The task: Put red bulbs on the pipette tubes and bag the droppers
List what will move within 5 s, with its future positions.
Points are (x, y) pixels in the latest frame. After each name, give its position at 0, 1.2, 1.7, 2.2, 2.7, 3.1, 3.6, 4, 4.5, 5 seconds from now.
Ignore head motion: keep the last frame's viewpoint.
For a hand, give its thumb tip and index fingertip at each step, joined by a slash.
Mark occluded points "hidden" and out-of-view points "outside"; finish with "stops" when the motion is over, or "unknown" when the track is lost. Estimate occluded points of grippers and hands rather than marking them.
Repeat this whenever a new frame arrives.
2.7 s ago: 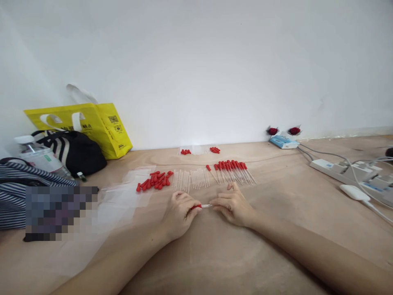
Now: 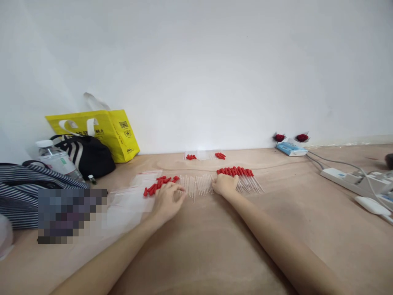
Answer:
red rubber bulb: hidden (202, 216) (203, 206) (199, 208) (200, 215) (200, 212) (222, 172) hidden hidden hidden
clear glass pipette tube: hidden (226, 198) (216, 207) (211, 211) (212, 215) (211, 213) (228, 178) hidden hidden hidden
red rubber bulb: (218, 175) (218, 175) (218, 175) (218, 175) (218, 175) (218, 175) (218, 175) (218, 175) (217, 174) (203, 209)
left hand: (184, 193)/(184, 193) (204, 219)/(206, 214) (203, 209)/(207, 208) (203, 209)/(204, 212) (205, 217)/(205, 219) (205, 213)/(206, 216) (198, 208)/(200, 199) (194, 206)/(196, 206) (191, 204)/(191, 205) (200, 211)/(200, 204)
right hand: (216, 180)/(218, 184) (233, 201)/(228, 202) (224, 212)/(220, 213) (219, 215)/(214, 216) (220, 216)/(215, 219) (216, 215)/(212, 217) (226, 178)/(226, 177) (222, 177)/(221, 178) (219, 174)/(220, 176) (207, 209)/(206, 210)

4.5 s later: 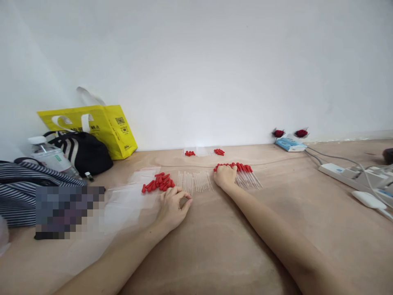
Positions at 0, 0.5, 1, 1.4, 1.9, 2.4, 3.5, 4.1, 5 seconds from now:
red rubber bulb: (216, 170) (201, 205) (202, 209) (197, 204) (197, 203) (196, 205) (200, 213) (203, 192) (212, 169)
clear glass pipette tube: hidden hidden hidden (210, 178) (216, 201) (210, 207) (210, 213) (213, 198) hidden
left hand: (190, 200)/(190, 201) (199, 207)/(199, 200) (201, 210)/(206, 209) (198, 206)/(201, 206) (199, 205)/(201, 204) (201, 205)/(202, 206) (205, 214)/(206, 217) (195, 199)/(197, 191) (170, 186)/(167, 185)
right hand: (218, 171)/(219, 172) (205, 205)/(205, 205) (211, 179)/(213, 180) (211, 177)/(214, 180) (222, 206)/(215, 204) (216, 213)/(210, 211) (214, 213)/(209, 216) (220, 201)/(216, 199) (210, 176)/(212, 178)

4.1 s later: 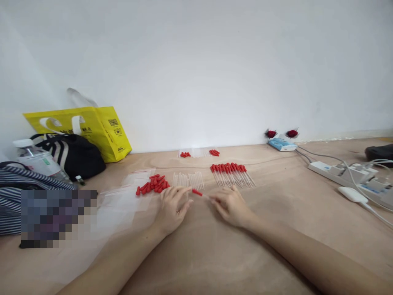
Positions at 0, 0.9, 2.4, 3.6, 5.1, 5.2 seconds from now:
red rubber bulb: (197, 193) (207, 170) stops
clear glass pipette tube: (208, 198) hidden (209, 180) (209, 180) hidden hidden
red rubber bulb: hidden (158, 189) (196, 205) (199, 216) (210, 169) (210, 168)
clear glass pipette tube: hidden hidden (212, 204) (208, 216) (213, 177) hidden
left hand: (190, 200)/(192, 192) (165, 188)/(162, 187) (197, 208)/(199, 207) (203, 216)/(204, 220) (169, 192)/(167, 190) (167, 191)/(166, 189)
right hand: (215, 201)/(210, 199) (205, 177)/(207, 179) (219, 208)/(214, 208) (214, 215)/(208, 218) (211, 176)/(211, 178) (208, 177)/(209, 179)

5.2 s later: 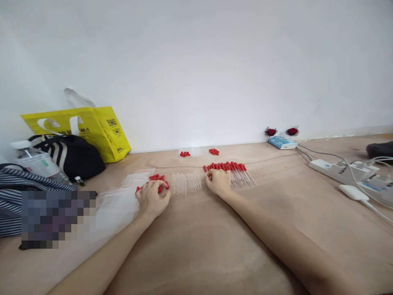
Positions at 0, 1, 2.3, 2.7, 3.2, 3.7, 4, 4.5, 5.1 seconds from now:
red rubber bulb: (161, 188) (188, 198) (196, 204) (195, 209) (197, 215) (198, 215) (195, 209) (196, 212) (208, 169)
clear glass pipette tube: hidden (208, 176) (210, 206) (207, 211) (208, 214) (206, 214) (207, 209) (207, 212) (212, 177)
left hand: (166, 191)/(165, 189) (182, 201)/(183, 200) (197, 205)/(201, 205) (198, 208)/(200, 212) (201, 215)/(201, 219) (200, 214)/(203, 218) (198, 209)/(199, 211) (199, 212)/(200, 215) (181, 196)/(181, 191)
right hand: (208, 176)/(208, 178) (208, 177)/(208, 178) (215, 211)/(212, 212) (215, 214)/(210, 216) (216, 214)/(211, 217) (211, 214)/(208, 218) (214, 211)/(211, 212) (214, 213)/(213, 217) (214, 177)/(214, 181)

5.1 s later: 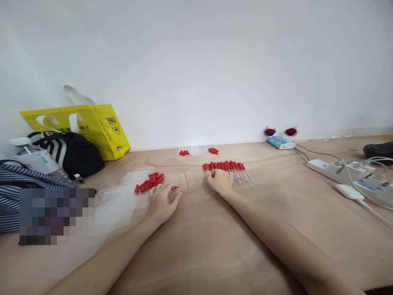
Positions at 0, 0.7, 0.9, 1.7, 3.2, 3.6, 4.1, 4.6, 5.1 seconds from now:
red rubber bulb: hidden (151, 185) (153, 187) (177, 191) (193, 198) (193, 198) (193, 198) (192, 198) (191, 201)
clear glass pipette tube: hidden hidden hidden hidden (207, 175) (212, 175) (212, 199) (204, 200) (203, 202)
left hand: (179, 194)/(179, 189) (155, 186)/(156, 183) (159, 187)/(155, 187) (173, 192)/(172, 194) (194, 201)/(198, 199) (193, 200)/(197, 199) (194, 200)/(198, 200) (195, 199)/(197, 199) (195, 201)/(197, 204)
right hand: (213, 175)/(212, 180) (189, 184)/(193, 188) (175, 195)/(182, 198) (197, 194)/(194, 195) (208, 175)/(209, 178) (213, 175)/(213, 177) (218, 201)/(215, 203) (209, 206)/(208, 207) (210, 208)/(206, 208)

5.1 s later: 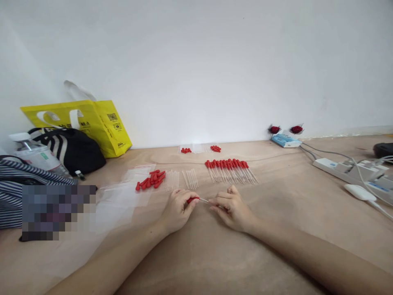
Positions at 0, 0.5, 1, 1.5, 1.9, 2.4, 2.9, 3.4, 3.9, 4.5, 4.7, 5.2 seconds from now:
red rubber bulb: (193, 199) (195, 204) (197, 204) (198, 203) (194, 200) (193, 203) (196, 203) (197, 201) (214, 164) hidden hidden hidden
clear glass pipette tube: (206, 201) (207, 204) (207, 204) (205, 203) (208, 200) (207, 204) (209, 200) (211, 200) (220, 172) hidden hidden hidden
left hand: (198, 199)/(199, 202) (199, 205)/(200, 208) (200, 205)/(202, 208) (199, 203)/(201, 207) (197, 203)/(199, 202) (199, 204)/(198, 205) (200, 204)/(202, 205) (197, 204)/(201, 197) (192, 200)/(195, 199) (185, 191)/(186, 189) (156, 176)/(156, 173) (138, 184)/(138, 181)
right hand: (214, 207)/(209, 207) (215, 203)/(209, 206) (212, 202)/(209, 207) (209, 204)/(207, 207) (215, 202)/(214, 202) (212, 205)/(212, 209) (215, 201)/(213, 201) (217, 201)/(216, 202) (219, 170)/(219, 176) (199, 178)/(203, 181) stops

